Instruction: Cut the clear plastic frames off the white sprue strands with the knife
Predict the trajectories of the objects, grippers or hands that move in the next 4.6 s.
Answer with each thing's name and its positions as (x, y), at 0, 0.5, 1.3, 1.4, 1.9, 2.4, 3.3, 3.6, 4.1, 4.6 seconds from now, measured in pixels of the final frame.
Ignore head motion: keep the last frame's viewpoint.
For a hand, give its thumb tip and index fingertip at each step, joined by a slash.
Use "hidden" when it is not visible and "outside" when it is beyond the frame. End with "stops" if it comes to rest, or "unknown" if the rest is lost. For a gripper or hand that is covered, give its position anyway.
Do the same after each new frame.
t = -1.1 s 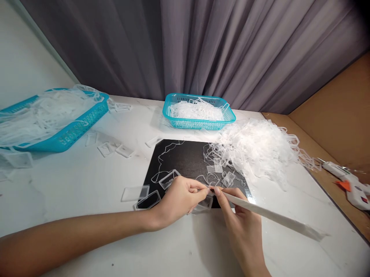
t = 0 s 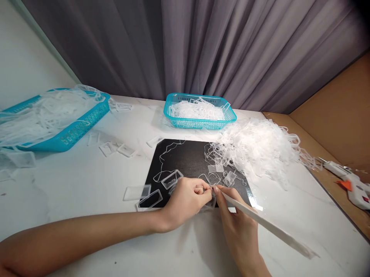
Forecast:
craft knife with white wrapped handle: (264, 222) (263, 222) (263, 209) (283, 210) (250, 192) (244, 194) (248, 201) (255, 208) (251, 233) (260, 230)
sheet of linked clear plastic frames: (207, 202) (204, 188) (192, 190) (191, 192) (198, 197) (202, 194) (201, 191) (199, 191) (195, 191) (195, 191)
left hand: (214, 190)/(212, 200) (212, 194)/(206, 209) (186, 173)/(182, 182) (188, 181)/(183, 190) (197, 192)/(200, 193) (202, 197)/(210, 189) (202, 197)/(206, 183) (203, 198)/(204, 186) (201, 196)/(197, 189) (202, 198)/(197, 192)
right hand: (219, 193)/(214, 195) (219, 192)/(214, 193) (224, 191)/(221, 194) (229, 190)/(229, 196) (219, 187)/(217, 198) (211, 191)/(210, 200) (207, 193)/(204, 198) (206, 195)/(203, 197) (206, 203)/(201, 209) (207, 199)/(201, 200)

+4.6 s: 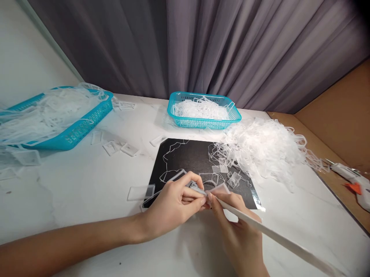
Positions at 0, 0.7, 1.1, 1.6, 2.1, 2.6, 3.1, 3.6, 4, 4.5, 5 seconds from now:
craft knife with white wrapped handle: (271, 234) (270, 221) (249, 240) (268, 236) (298, 217) (309, 198) (261, 192) (263, 191) (306, 195) (302, 194) (303, 197)
sheet of linked clear plastic frames: (201, 192) (202, 195) (202, 192) (203, 197) (202, 199) (200, 199) (197, 199) (195, 203) (195, 202) stops
thin clear plastic frame loop: hidden hidden hidden hidden (218, 190) (223, 188) (220, 197) (217, 195) (212, 182) (207, 179) (200, 105)
left hand: (208, 199)/(203, 193) (204, 198)/(201, 190) (206, 198)/(202, 193) (203, 200)/(201, 195) (200, 195)/(196, 191) (198, 191)/(197, 185) (203, 203)/(213, 189) (213, 200)/(212, 215) (204, 182)/(208, 202) (198, 172)/(208, 183) (200, 106)/(201, 109)
right hand: (213, 201)/(207, 201) (216, 200)/(210, 200) (215, 200)/(212, 208) (222, 201)/(215, 202) (240, 191)/(237, 192) (257, 184)/(255, 187) (235, 189)/(241, 201) (238, 184)/(244, 194) (258, 181)/(256, 183) (256, 179)/(254, 181) (252, 179)/(255, 191)

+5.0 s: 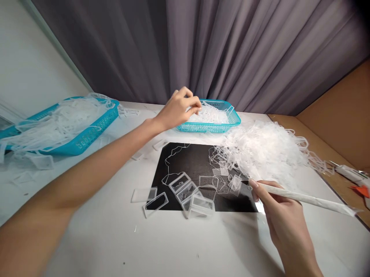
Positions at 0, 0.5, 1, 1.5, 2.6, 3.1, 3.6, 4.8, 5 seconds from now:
craft knife with white wrapped handle: (301, 198) (295, 199) (276, 195) (263, 196) (261, 198) (271, 217) (264, 218) (250, 194) (249, 194)
sheet of linked clear plastic frames: (193, 198) (193, 198) (207, 206) (215, 206) (217, 208) (216, 206) (215, 204) (215, 207) (214, 207)
left hand: (199, 112)/(200, 114) (195, 140)/(189, 144) (200, 205)/(200, 205) (212, 199)/(217, 196) (210, 202)/(220, 185) (208, 199)/(217, 180) (206, 199)/(217, 179) (208, 199)/(213, 184) (207, 200)/(213, 184)
right hand: (250, 181)/(254, 193) (245, 186)/(246, 186) (240, 191)/(234, 194) (233, 199)/(238, 209) (225, 194)/(225, 206) (220, 201)/(214, 205) (216, 200)/(211, 204) (220, 192)/(222, 202) (219, 194)/(220, 202)

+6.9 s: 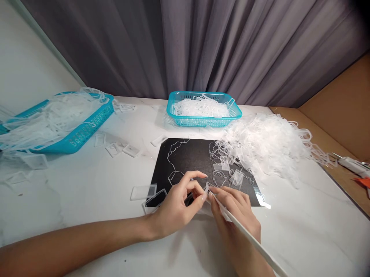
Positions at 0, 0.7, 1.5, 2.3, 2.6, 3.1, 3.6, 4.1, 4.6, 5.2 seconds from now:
craft knife with white wrapped handle: (247, 235) (292, 207) (307, 209) (276, 198) (268, 193) (273, 198) (299, 219) (254, 194) (288, 237) (252, 244)
sheet of linked clear plastic frames: (208, 199) (213, 204) (210, 191) (215, 205) (210, 202) (204, 199) (197, 193) (205, 198) (204, 206) (202, 216)
left hand: (206, 194)/(207, 179) (208, 196)/(210, 187) (203, 180)/(206, 185) (213, 194)/(216, 217) (207, 184)/(209, 201) (199, 172)/(203, 183) (194, 167)/(201, 175) (205, 180)/(209, 195) (204, 179)/(211, 193) (205, 184)/(214, 197)
right hand: (217, 200)/(208, 199) (238, 192)/(234, 195) (250, 187)/(247, 189) (238, 189)/(234, 190) (239, 189)/(237, 191) (245, 192)/(245, 199) (248, 211)/(251, 224) (226, 196)/(228, 205) (231, 212)/(228, 213) (225, 212)/(211, 208)

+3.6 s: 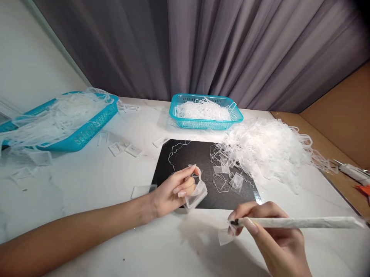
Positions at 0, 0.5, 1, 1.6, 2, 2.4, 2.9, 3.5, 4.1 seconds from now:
craft knife with white wrapped handle: (297, 223) (253, 197) (285, 241) (250, 246) (271, 243) (256, 247) (265, 242) (266, 240) (271, 238)
sheet of linked clear plastic frames: (197, 195) (204, 199) (204, 207) (201, 217) (202, 217) (202, 218) (203, 217) (206, 217) (206, 219)
left hand: (195, 169)/(201, 177) (205, 181)/(209, 197) (204, 180)/(211, 195) (205, 185)/(214, 199) (205, 185)/(214, 194) (204, 185)/(215, 196) (205, 186)/(217, 196) (207, 192)/(213, 205) (209, 196)/(214, 209)
right hand: (246, 214)/(249, 226) (226, 199)/(227, 208) (230, 214)/(226, 215) (224, 214)/(210, 209) (230, 214)/(218, 206) (226, 215)/(217, 222) (228, 211)/(223, 217) (236, 205)/(230, 203) (237, 202)/(232, 201)

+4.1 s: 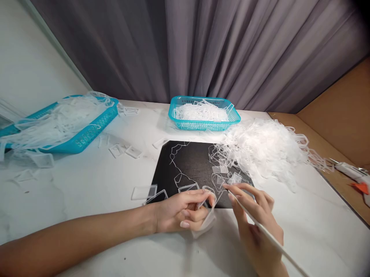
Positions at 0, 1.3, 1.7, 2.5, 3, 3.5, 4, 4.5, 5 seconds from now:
craft knife with white wrapped handle: (267, 233) (262, 198) (250, 196) (266, 206) (269, 223) (288, 215) (286, 233) (259, 239) (270, 238)
sheet of linked clear plastic frames: (205, 217) (202, 213) (202, 213) (204, 214) (205, 217) (208, 203) (206, 204) (205, 207) (207, 208)
left hand: (208, 194)/(212, 207) (202, 184)/(204, 196) (202, 183)/(206, 195) (203, 183)/(208, 195) (206, 185)/(209, 199) (208, 177)/(209, 188) (209, 202)/(205, 203) (204, 197)/(207, 207) (205, 198)/(205, 215)
right hand: (235, 200)/(229, 198) (231, 201)/(232, 206) (224, 197)/(225, 208) (222, 197)/(218, 204) (218, 202)/(212, 196) (235, 193)/(228, 198) (225, 201)/(222, 201) (221, 208)/(216, 203) (221, 204)/(217, 199)

